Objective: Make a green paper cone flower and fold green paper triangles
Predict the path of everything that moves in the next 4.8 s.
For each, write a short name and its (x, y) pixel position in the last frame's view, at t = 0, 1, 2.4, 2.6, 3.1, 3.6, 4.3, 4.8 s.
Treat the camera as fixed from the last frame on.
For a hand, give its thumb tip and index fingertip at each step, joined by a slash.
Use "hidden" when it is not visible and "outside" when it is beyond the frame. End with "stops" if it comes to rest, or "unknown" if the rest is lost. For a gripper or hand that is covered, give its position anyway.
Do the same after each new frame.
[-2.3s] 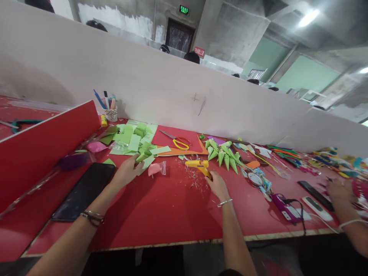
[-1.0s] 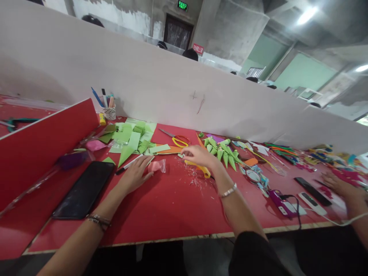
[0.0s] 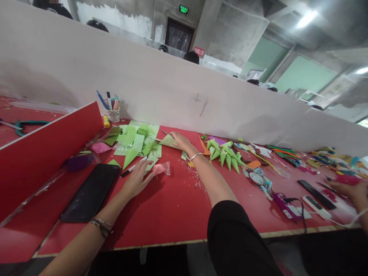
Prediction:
large light green paper sheets: (168, 142) hidden hidden hidden hidden (170, 151) (175, 151) (177, 151)
left hand: (153, 172)/(153, 164) (155, 175)/(156, 170) (154, 174)/(155, 170) (155, 174)/(156, 170) (154, 174)/(155, 170) (157, 172)/(157, 168) (169, 155)/(169, 149) (173, 153)/(173, 149)
right hand: (174, 143)/(169, 135) (175, 154)/(177, 152) (173, 157)/(171, 149) (175, 158)/(171, 149) (177, 157)/(172, 149) (177, 146)/(173, 139) (178, 147)/(179, 143) (179, 151)/(180, 147)

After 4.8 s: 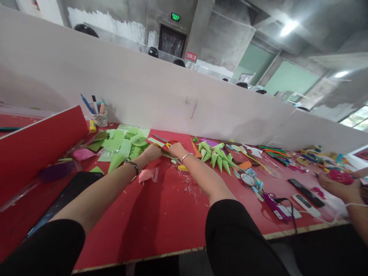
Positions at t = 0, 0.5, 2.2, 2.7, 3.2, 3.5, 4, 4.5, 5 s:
large light green paper sheets: (167, 155) hidden hidden hidden (64, 264) (95, 238) (120, 242) (138, 242) (136, 215)
small bag of pink clay: (147, 176) (147, 176) (147, 176) (145, 174) (159, 147) (163, 149) stops
left hand: (163, 158)/(164, 153) (167, 142)/(169, 137) unknown

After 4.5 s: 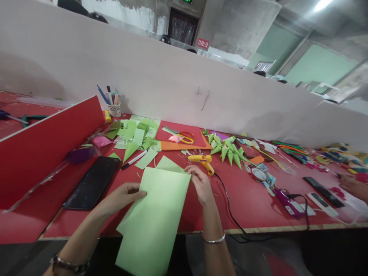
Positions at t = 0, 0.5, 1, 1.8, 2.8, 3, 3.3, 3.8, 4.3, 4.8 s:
large light green paper sheets: (154, 219) (150, 196) (159, 186) (158, 195) (155, 201) (155, 204) (147, 219) (149, 213) (152, 206) (154, 200)
left hand: (148, 192)/(152, 194) (140, 180)/(142, 175) (150, 201)/(155, 197) (152, 181)/(152, 190) (152, 182)/(151, 192) (151, 186)/(143, 199) (157, 198)/(142, 208) (153, 185)/(151, 180) (147, 180)/(143, 186) (142, 176)/(139, 184)
right hand: (190, 175)/(188, 174) (163, 192)/(166, 176) (173, 181)/(170, 180) (171, 187)/(168, 187) (171, 189)/(167, 193) (180, 182)/(184, 173) (172, 177)/(171, 179) (175, 173)/(179, 188) (178, 176)/(176, 182) (170, 190)/(170, 183)

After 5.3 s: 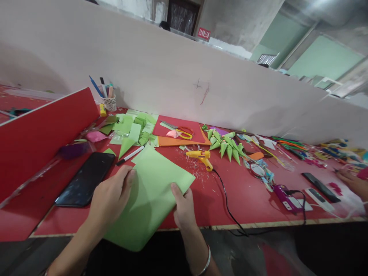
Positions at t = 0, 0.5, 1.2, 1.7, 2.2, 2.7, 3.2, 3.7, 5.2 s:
large light green paper sheets: (149, 198) (150, 201) (148, 205) (144, 218) (162, 202) (158, 190) (159, 185) (165, 182) (159, 184)
left hand: (133, 173)/(130, 180) (136, 170)/(132, 179) (135, 170)/(131, 182) (159, 179)/(153, 183) (150, 180)/(147, 184) (150, 171)/(152, 172) (150, 167)/(153, 168) (153, 196)/(161, 184) (129, 214)/(142, 189)
right hand: (172, 184)/(172, 182) (172, 186)/(171, 188) (175, 185)/(173, 187) (175, 181)/(175, 192) (193, 175)/(194, 189) (168, 192)/(167, 179) (151, 228)/(152, 200) (149, 232)/(148, 206) (156, 213)/(154, 191)

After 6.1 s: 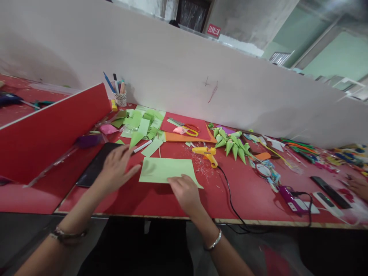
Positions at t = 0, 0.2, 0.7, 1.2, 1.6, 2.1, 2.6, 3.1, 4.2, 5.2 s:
large light green paper sheets: (168, 171) (167, 169) (167, 181) (170, 195) (167, 198) (167, 199) (168, 202) (172, 198) (174, 196) (165, 201)
left hand: (138, 166)/(137, 149) (157, 179)/(161, 157) (153, 167)/(157, 162) (162, 174)/(165, 173) (162, 173)/(164, 175) (160, 174)/(160, 182) (163, 176)/(162, 185) (119, 167)/(122, 169) (93, 172)/(84, 160) (157, 182)/(160, 181)
right hand: (173, 182)/(166, 180) (191, 165)/(183, 161) (194, 166)/(192, 175) (185, 176)/(185, 170) (181, 175)/(185, 164) (184, 175)/(182, 175) (192, 174)/(189, 181) (197, 174)/(192, 181) (199, 174)/(192, 178) (191, 175)/(188, 185)

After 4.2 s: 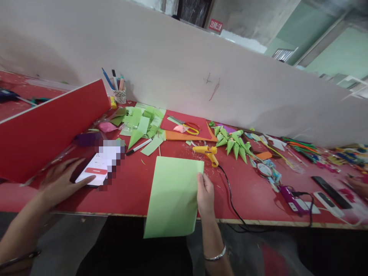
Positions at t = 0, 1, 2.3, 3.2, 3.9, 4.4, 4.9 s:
large light green paper sheets: (174, 196) (165, 201) (160, 202) (161, 214) (162, 215) (164, 197) (159, 199)
left hand: (91, 171)/(82, 159) (157, 182)/(160, 180) (157, 189)/(155, 192) (163, 195)/(160, 203) (165, 195)/(163, 203) (157, 184)/(156, 178) (154, 176)/(150, 181)
right hand: (199, 174)/(193, 177) (192, 175)/(188, 185) (183, 175)/(184, 172) (175, 170)/(179, 181) (171, 172)/(171, 168) (183, 167)/(180, 170) (187, 175)/(188, 181)

